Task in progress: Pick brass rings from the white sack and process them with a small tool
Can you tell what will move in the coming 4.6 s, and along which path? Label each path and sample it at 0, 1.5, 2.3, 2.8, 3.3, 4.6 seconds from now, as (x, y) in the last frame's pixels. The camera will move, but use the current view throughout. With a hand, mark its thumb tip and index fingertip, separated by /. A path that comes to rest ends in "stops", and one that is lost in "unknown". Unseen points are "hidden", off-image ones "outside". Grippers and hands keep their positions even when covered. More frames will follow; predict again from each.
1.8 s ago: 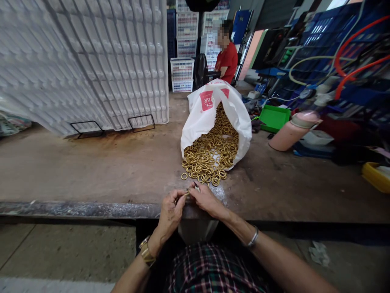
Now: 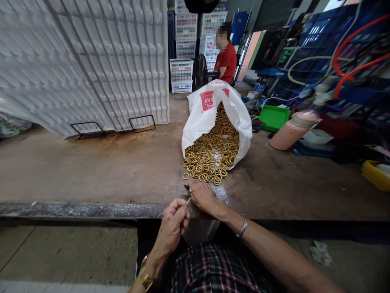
small trimming knife: (187, 188) (194, 195) (195, 194) (200, 188) (201, 193) (194, 201)
brass ring: (185, 176) (186, 207) hidden hidden (196, 201) (193, 197)
right hand: (193, 191)/(189, 187) (190, 200)/(187, 198) (188, 197)/(189, 200) (193, 190)/(194, 198) (193, 192)/(196, 203) (197, 204)/(190, 201)

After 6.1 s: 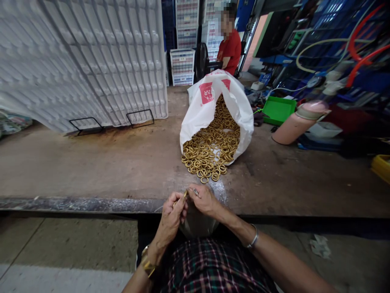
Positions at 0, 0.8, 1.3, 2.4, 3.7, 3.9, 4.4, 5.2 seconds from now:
small trimming knife: (195, 192) (190, 199) (194, 176) (195, 181) (191, 187) (187, 194) (184, 197) (193, 175)
bunch of brass rings: hidden hidden (177, 214) (173, 208) (171, 200) (171, 200) (169, 204) (172, 211)
brass ring: hidden hidden hidden (180, 185) (181, 193) (180, 193) (178, 197) (177, 201)
left hand: (184, 197)/(185, 204) (185, 198)/(184, 206) (179, 197)/(182, 205) (174, 191)/(174, 190) (180, 193)/(182, 200) (180, 192)/(182, 201) (180, 197)/(181, 206) (177, 197)/(177, 194)
right hand: (188, 190)/(191, 199) (189, 200)/(186, 202) (198, 179)/(193, 175) (185, 183)/(184, 186) (185, 186)/(183, 193) (188, 196)/(184, 197) (188, 195)/(185, 193) (196, 176)/(194, 173)

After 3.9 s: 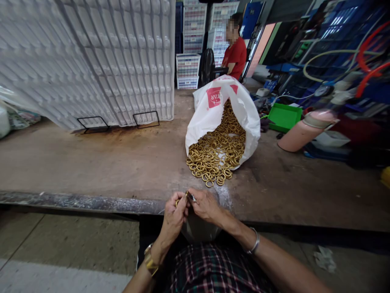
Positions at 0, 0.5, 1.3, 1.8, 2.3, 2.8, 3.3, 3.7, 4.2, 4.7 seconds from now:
small trimming knife: (192, 197) (189, 200) (198, 178) (201, 186) (197, 191) (194, 192) (194, 191) (195, 192) (189, 200) (187, 201)
bunch of brass rings: (177, 203) (175, 207) (179, 214) (178, 208) (177, 211) (173, 202) stops
brass ring: (186, 195) (185, 199) (184, 204) hidden hidden hidden hidden hidden hidden hidden
brass ring: hidden hidden hidden (184, 188) (184, 194) (183, 196) (184, 196) (184, 197) (184, 196) (182, 199)
left hand: (187, 195)/(188, 204) (187, 200)/(187, 209) (184, 200)/(183, 197) (179, 192)/(180, 192) (179, 193)/(180, 196) (184, 193)/(184, 201) (184, 195)/(185, 199) (184, 196)/(185, 203) (184, 197)/(184, 203) (183, 198)/(184, 208)
right hand: (193, 199)/(189, 200) (193, 198)/(190, 196) (202, 179)/(199, 176) (188, 186)/(186, 188) (187, 191)/(186, 196) (185, 192)/(184, 196) (186, 191)/(185, 198) (187, 190)/(187, 199) (192, 202)/(187, 201) (194, 197)/(189, 195)

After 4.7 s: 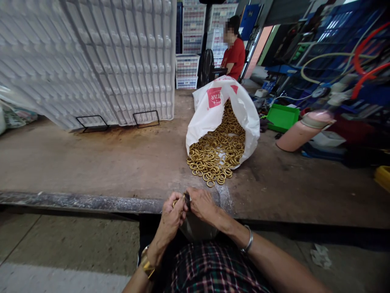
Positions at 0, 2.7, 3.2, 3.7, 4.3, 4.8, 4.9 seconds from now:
small trimming knife: (188, 199) (208, 188) (210, 187) (212, 184) (216, 193) (211, 194) (211, 193)
brass ring: (210, 183) hidden hidden hidden (206, 193) (203, 195) (203, 196)
right hand: (195, 196)/(190, 194) (213, 191)/(209, 183) (215, 191)/(210, 180) (215, 188)/(213, 182) (209, 191)/(207, 191) (203, 191)/(203, 198) (204, 191)/(203, 198)

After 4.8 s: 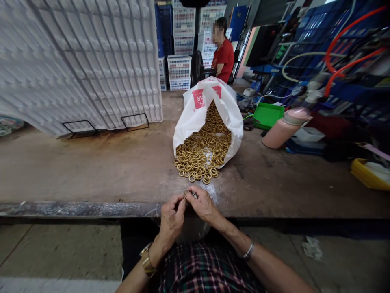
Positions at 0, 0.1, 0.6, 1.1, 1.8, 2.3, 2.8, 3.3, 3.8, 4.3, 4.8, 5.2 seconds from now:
small trimming knife: (194, 195) (194, 194) (194, 197) (193, 196) (187, 204) (192, 184) (192, 183) (188, 188) (185, 190) (187, 192) (181, 201) (184, 181)
brass ring: (185, 196) (185, 197) (184, 203) (182, 202) (180, 201) (180, 204) (170, 211) hidden hidden hidden hidden (168, 215)
brass ring: hidden hidden hidden hidden hidden hidden hidden (175, 194) (175, 197) (177, 197) (175, 197) (172, 205)
left hand: (186, 200)/(188, 201) (186, 199)/(188, 202) (184, 202)/(184, 208) (180, 202)/(181, 209) (179, 202)/(179, 209) (181, 204)/(182, 212) (171, 199)/(172, 203) (173, 194)/(175, 196) (177, 198)/(178, 203) (175, 197)/(177, 203) (176, 198)/(177, 206) (171, 200)/(175, 207)
right hand: (186, 192)/(186, 199) (186, 192)/(187, 199) (185, 195)/(188, 205) (184, 194)/(186, 206) (188, 206)/(182, 204) (196, 189)/(191, 184) (196, 183)/(192, 181) (176, 191)/(180, 196) (177, 192)/(180, 196) (182, 191)/(180, 197) (184, 201)/(180, 199) (188, 184)/(186, 179)

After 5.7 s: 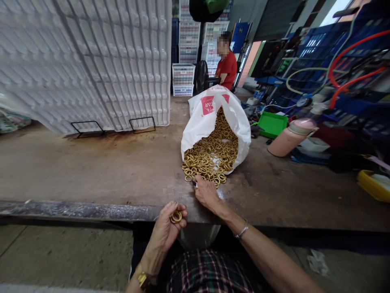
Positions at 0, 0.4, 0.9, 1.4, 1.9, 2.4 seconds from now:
small trimming knife: (195, 184) (198, 193) (195, 195) (191, 197) (191, 199) (185, 206)
left hand: (178, 202)/(178, 206) (180, 201)/(179, 195) (180, 205)/(183, 207) (181, 203)/(183, 210) stops
right hand: (197, 185)/(194, 183) (186, 198)/(188, 201) (183, 199)/(186, 203) (183, 198)/(185, 204) (186, 200)/(183, 204) (190, 211)/(184, 206)

